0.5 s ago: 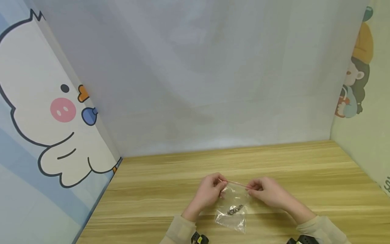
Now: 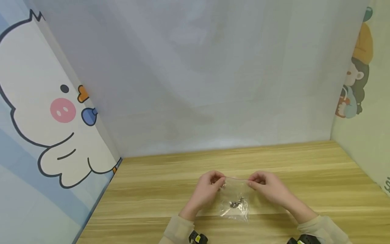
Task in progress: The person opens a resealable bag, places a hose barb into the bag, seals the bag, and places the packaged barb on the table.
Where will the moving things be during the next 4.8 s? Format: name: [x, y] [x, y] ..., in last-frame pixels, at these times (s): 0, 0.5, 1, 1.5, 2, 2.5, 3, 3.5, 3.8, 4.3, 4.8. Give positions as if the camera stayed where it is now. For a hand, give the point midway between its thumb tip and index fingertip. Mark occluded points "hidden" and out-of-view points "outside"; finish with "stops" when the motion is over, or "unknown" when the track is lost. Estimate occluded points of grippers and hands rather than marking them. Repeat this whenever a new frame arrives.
left hand: [221, 176] [219, 173] [218, 171] [222, 173] [225, 176] [227, 178] [229, 180] [231, 181] [233, 183] [229, 181] [224, 184]
right hand: [242, 180] [242, 176] [243, 174] [243, 174] [240, 176] [237, 179] [235, 180] [234, 182] [234, 184] [237, 182] [243, 184]

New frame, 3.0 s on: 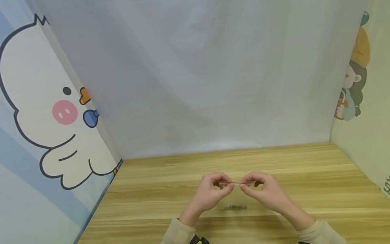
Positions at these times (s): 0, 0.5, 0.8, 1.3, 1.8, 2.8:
left hand: [229, 181] [231, 183] [233, 184] [229, 182] [224, 185] [222, 173]
right hand: [235, 182] [234, 184] [234, 186] [237, 184] [243, 185] [244, 184]

